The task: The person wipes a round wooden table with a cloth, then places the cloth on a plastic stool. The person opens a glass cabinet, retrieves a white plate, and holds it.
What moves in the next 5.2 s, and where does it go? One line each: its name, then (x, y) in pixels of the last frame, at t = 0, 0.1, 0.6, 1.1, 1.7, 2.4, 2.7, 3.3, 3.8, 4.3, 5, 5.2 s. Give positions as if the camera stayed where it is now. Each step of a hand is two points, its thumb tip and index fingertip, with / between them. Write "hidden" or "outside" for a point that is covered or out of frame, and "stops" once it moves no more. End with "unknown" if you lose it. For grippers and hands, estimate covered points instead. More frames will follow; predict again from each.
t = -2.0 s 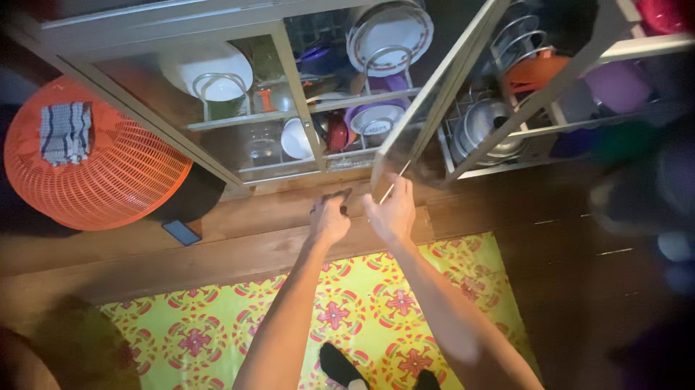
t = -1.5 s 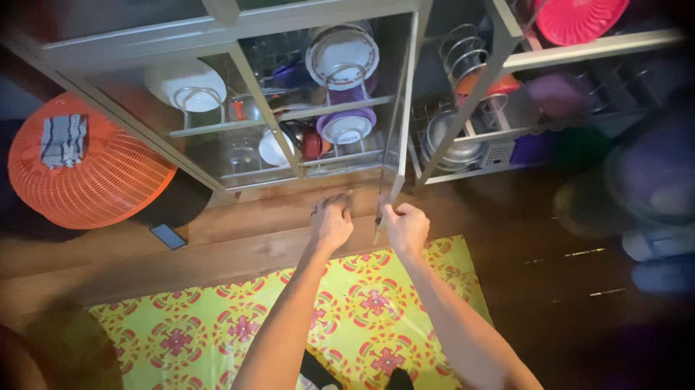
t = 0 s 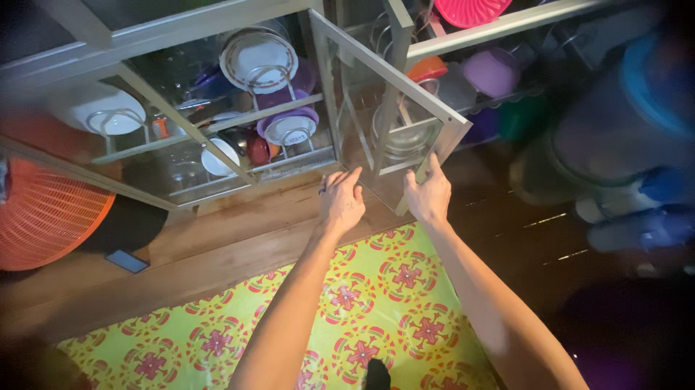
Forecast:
metal-framed glass cabinet door: (387, 124) (388, 126) (403, 129) (422, 142) stops
metal-framed glass cabinet door: (130, 147) (130, 147) (130, 147) (130, 147) (130, 147) (125, 135) (126, 136) (124, 137) (123, 136) (123, 142) (105, 171) (103, 185)
left hand: (358, 189)/(359, 169) (354, 189)/(355, 168) (318, 181)/(317, 160) (258, 172)/(256, 154) (210, 157)/(204, 149) (214, 146)/(209, 144) (211, 145)/(213, 147) (208, 144)/(210, 148) (209, 146)/(209, 146) (219, 163)/(214, 163) (191, 217)/(175, 217) (178, 235)/(167, 237)
right hand: (409, 174)/(434, 152) (404, 174)/(428, 151) (369, 170)/(392, 143) (308, 156)/(322, 132) (234, 131)/(237, 122) (205, 138)/(216, 136) (206, 136)/(211, 133) (208, 137)/(214, 134) (203, 134)/(202, 129) (216, 146)/(212, 145) (189, 200)/(179, 198) (172, 214)/(161, 213)

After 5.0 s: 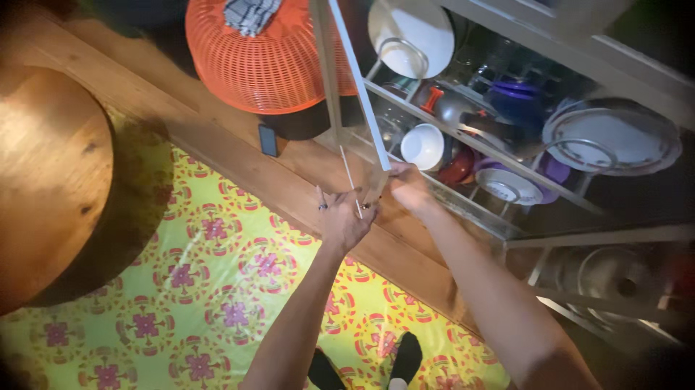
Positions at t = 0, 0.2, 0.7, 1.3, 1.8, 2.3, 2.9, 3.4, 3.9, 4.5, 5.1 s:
metal-framed glass cabinet door: (350, 108) (337, 119) (293, 111) (246, 92) (234, 84) (228, 83) (237, 96) stops
white plate with dark rim: (412, 35) (412, 35) (412, 35) (412, 35) (412, 35) (412, 35) (412, 35) (412, 35) (413, 40) (414, 39) (397, 44)
left hand: (375, 207)/(361, 191) (353, 213)/(339, 202) (280, 198)/(267, 193) (196, 141)/(175, 125) (197, 135)/(153, 111) (208, 142)/(153, 115) (288, 129)/(281, 117) (355, 98)/(351, 91) (400, 58)/(394, 61) (405, 48)/(406, 62) (402, 29)/(402, 40)
right hand: (381, 183)/(373, 172) (358, 183)/(350, 173) (310, 154)/(308, 150) (244, 126)/(258, 88) (235, 123)/(250, 80) (254, 128)/(272, 84) (350, 124)/(368, 82) (423, 95)/(442, 66) (451, 48)/(467, 36) (450, 44)/(457, 37) (433, 67)/(437, 45)

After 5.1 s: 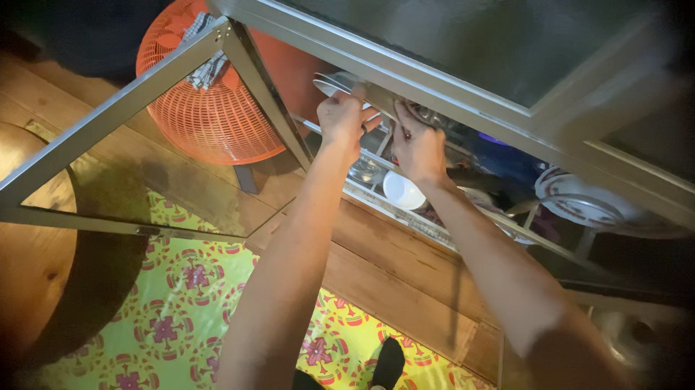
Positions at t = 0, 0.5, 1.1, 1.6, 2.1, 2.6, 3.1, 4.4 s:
white plate with dark rim: (358, 95) (356, 105) (342, 139) (325, 208) (301, 242) (274, 273) (226, 300) (88, 301)
left hand: (360, 84)/(362, 93) (352, 100)/(359, 98) (329, 174)/(336, 170) (285, 269)/(303, 251) (245, 301)/(261, 283) (216, 312)/(229, 304) (173, 355)/(183, 343) (53, 350)/(62, 339)
right hand: (395, 121)/(397, 98) (393, 144)/(403, 96) (407, 129)/(396, 149) (368, 161)/(330, 184) (339, 241)/(322, 228) (305, 282)/(291, 262) (253, 304)/(252, 288) (107, 306)/(111, 295)

